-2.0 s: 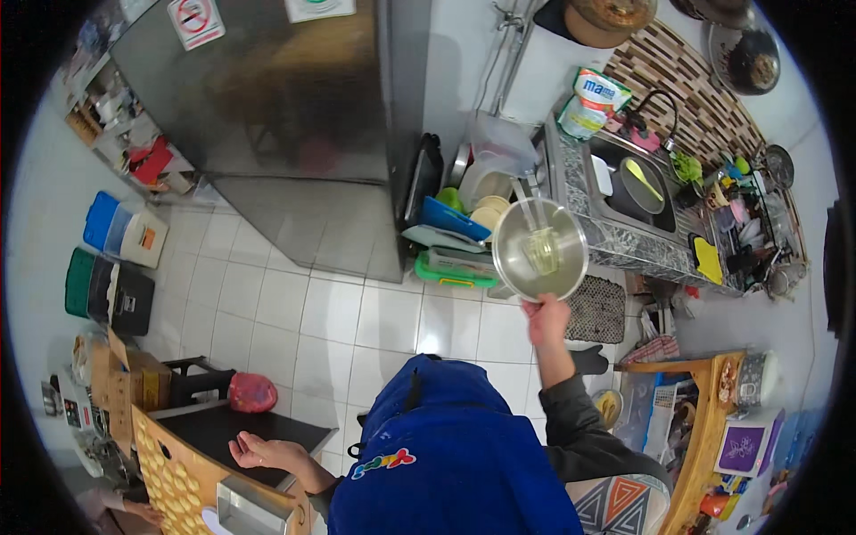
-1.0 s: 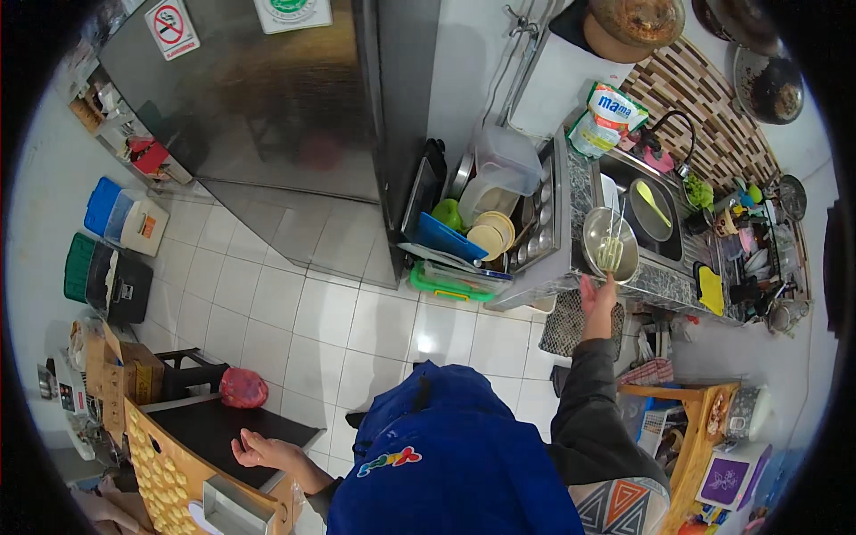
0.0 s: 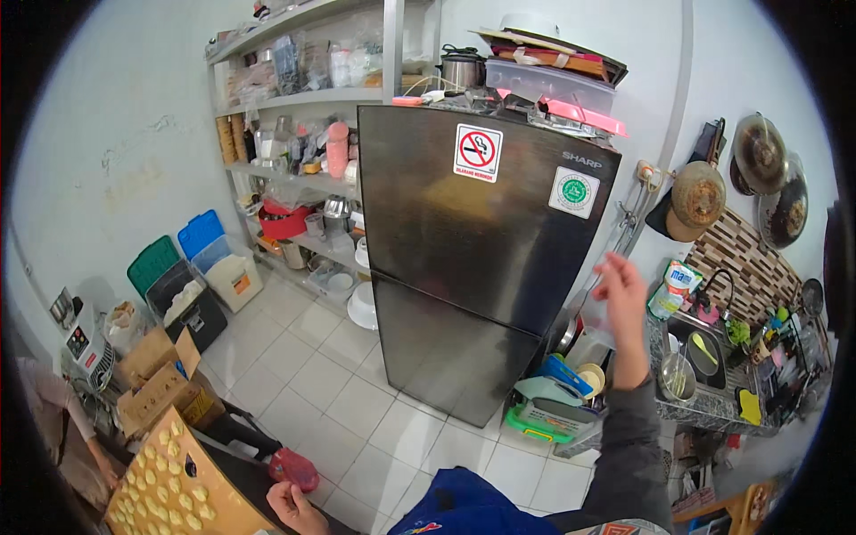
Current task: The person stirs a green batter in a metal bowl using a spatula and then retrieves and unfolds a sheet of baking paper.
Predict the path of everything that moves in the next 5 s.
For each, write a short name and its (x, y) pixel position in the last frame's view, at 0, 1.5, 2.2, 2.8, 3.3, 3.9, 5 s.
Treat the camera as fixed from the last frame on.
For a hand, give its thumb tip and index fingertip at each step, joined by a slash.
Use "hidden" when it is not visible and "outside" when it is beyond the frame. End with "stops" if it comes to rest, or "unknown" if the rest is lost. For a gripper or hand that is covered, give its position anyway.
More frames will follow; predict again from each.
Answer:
clear plastic pack of baking paper: (528, 41) (524, 41) (529, 38) (534, 28) (504, 21) (507, 41) (430, 136)
left hand: (295, 486)/(293, 486) (525, 57)/(527, 57) (521, 39)/(529, 40) (504, 12)/(510, 12) (444, 1)/outside (461, 41)/(465, 35) (396, 199)/(402, 171)
right hand: (606, 267)/(605, 256) (564, 49)/(565, 51) (555, 41)/(570, 56) (563, 66)/(582, 60) (563, 65)/(584, 61) (567, 70)/(581, 55) (479, 128)/(482, 104)

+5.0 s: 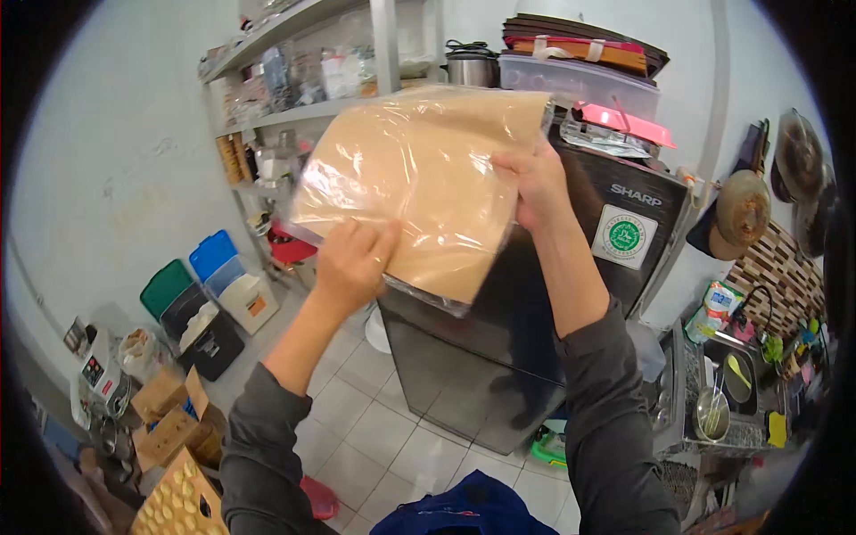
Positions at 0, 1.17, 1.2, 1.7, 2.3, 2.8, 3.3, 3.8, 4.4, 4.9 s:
clear plastic pack of baking paper: (421, 187) outside outside outside outside outside outside outside hidden hidden
left hand: (391, 261)/(394, 226) outside outside outside outside outside outside outside unknown
right hand: (498, 156)/(500, 119) (384, 441)/(347, 420) (369, 443)/(332, 420) (289, 514)/(271, 510) outside outside outside unknown

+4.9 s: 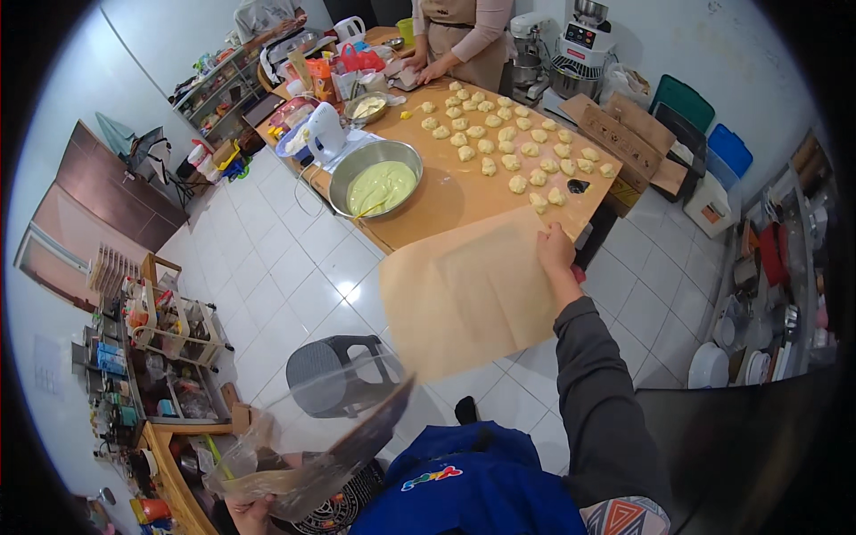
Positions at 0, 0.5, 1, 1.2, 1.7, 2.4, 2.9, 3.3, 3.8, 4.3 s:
clear plastic pack of baking paper: (318, 448) (439, 411) (573, 413) (665, 408) (723, 444) (646, 440) (658, 441) hidden hidden hidden
brown baking paper sheet: (471, 292) (488, 296) stops
left hand: (268, 498)/(260, 480) (318, 449)/(322, 427) (467, 397)/(464, 332) (522, 378)/(519, 335) (602, 415)/(620, 406) (640, 425)/(645, 426) (632, 439)/(640, 432) (558, 410)/(565, 401) (555, 406)/(559, 396) (550, 411)/(551, 402)
right hand: (541, 231)/(551, 227) (553, 435)/(530, 373) (642, 457)/(648, 452) (683, 484)/(691, 479) (695, 534)/(708, 528) (609, 512)/(639, 492) (667, 487)/(675, 473) unknown

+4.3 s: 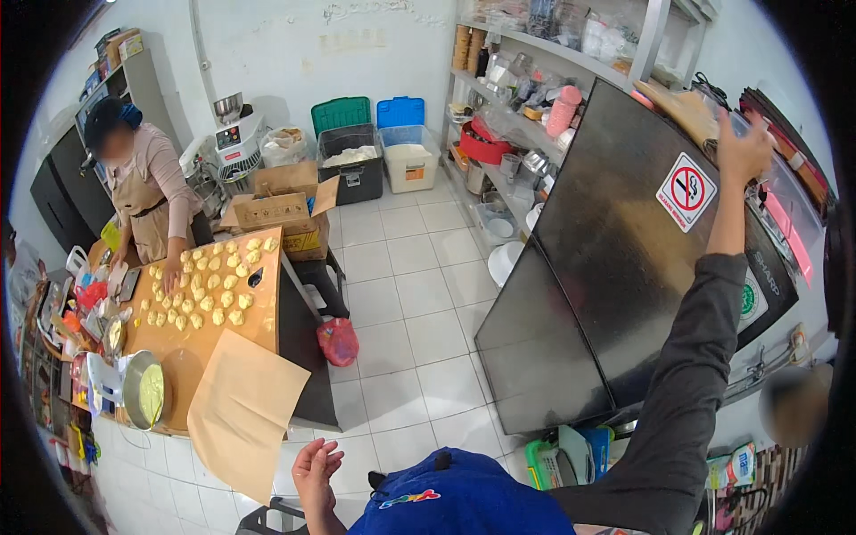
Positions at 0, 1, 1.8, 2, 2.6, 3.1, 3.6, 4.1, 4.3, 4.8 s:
brown baking paper sheet: (246, 412) (246, 412) (248, 415) (250, 411) (180, 419) (181, 454) (196, 483) (191, 481) (188, 484) (194, 488)
left hand: (320, 449)/(321, 442) (281, 459)/(271, 449) (225, 478)/(236, 474) (229, 472)/(232, 468) (211, 446)/(199, 441) (205, 466)/(200, 464) (216, 510)/(208, 503) (217, 514)/(210, 508) stops

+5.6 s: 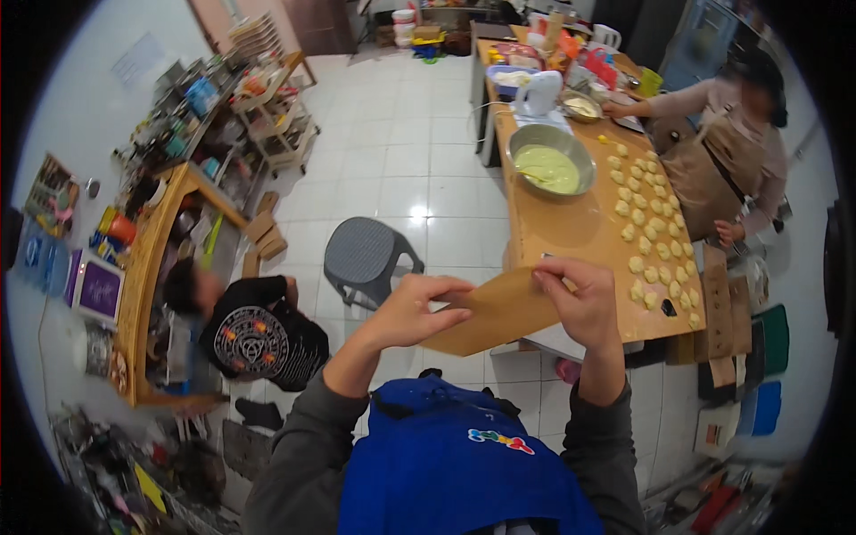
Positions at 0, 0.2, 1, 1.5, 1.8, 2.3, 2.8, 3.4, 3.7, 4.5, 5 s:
brown baking paper sheet: (492, 312) (497, 322) (466, 321) (488, 325) (485, 318) (503, 323) (502, 282) (490, 232) (496, 233) (506, 276) (510, 292)
left hand: (464, 310)/(469, 291) (487, 308)/(493, 288) (426, 286)/(435, 281) (416, 263)/(424, 258) (458, 265)/(450, 227) (511, 297)/(520, 289) (514, 217)/(523, 208) (425, 118)/(420, 119) (413, 125)/(412, 132) (492, 226)/(501, 222) (495, 254)/(509, 256)
right hand: (538, 275)/(537, 268) (508, 301)/(506, 292) (560, 323)/(560, 318) (570, 312)/(568, 306) (542, 302)/(541, 297) (527, 300)/(524, 292) (540, 270)/(538, 266) (582, 280)/(578, 276) (607, 254)/(602, 254) (549, 250)/(552, 230) (536, 268)/(535, 263)

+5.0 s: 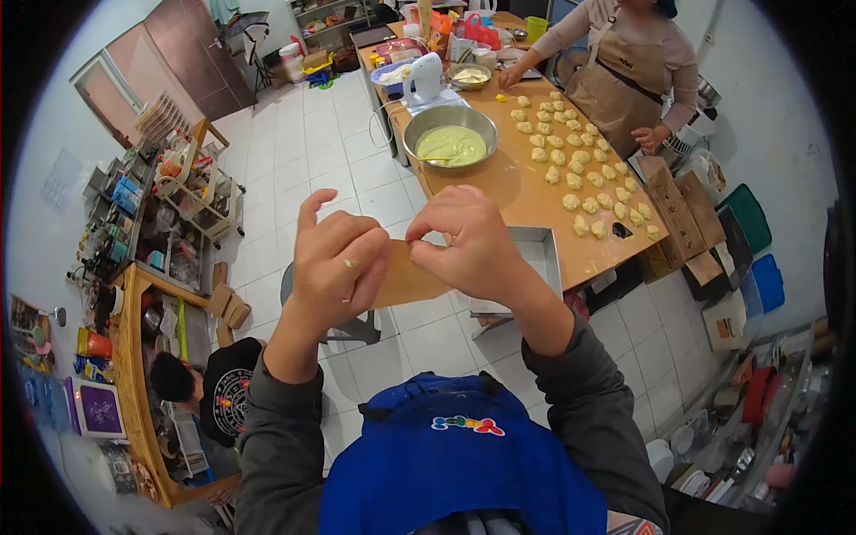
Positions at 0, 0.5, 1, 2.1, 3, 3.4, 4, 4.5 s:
brown baking paper sheet: (404, 274) (412, 275) (430, 244) (489, 288) (492, 290) (491, 298) (494, 310) (492, 293)
left hand: (375, 245)/(384, 241) (320, 210)/(323, 209) (301, 187)/(307, 187) (512, 306)/(493, 276) (494, 278)/(489, 279) (503, 295)/(489, 298) (499, 309)/(476, 309) (485, 310)/(468, 311)
right hand: (424, 242)/(421, 238) (503, 260)/(501, 255) (555, 262)/(550, 258) (498, 254)/(491, 253) (515, 255)/(500, 238) (503, 267)/(504, 247) (508, 277)/(506, 250) (517, 266)/(516, 255)

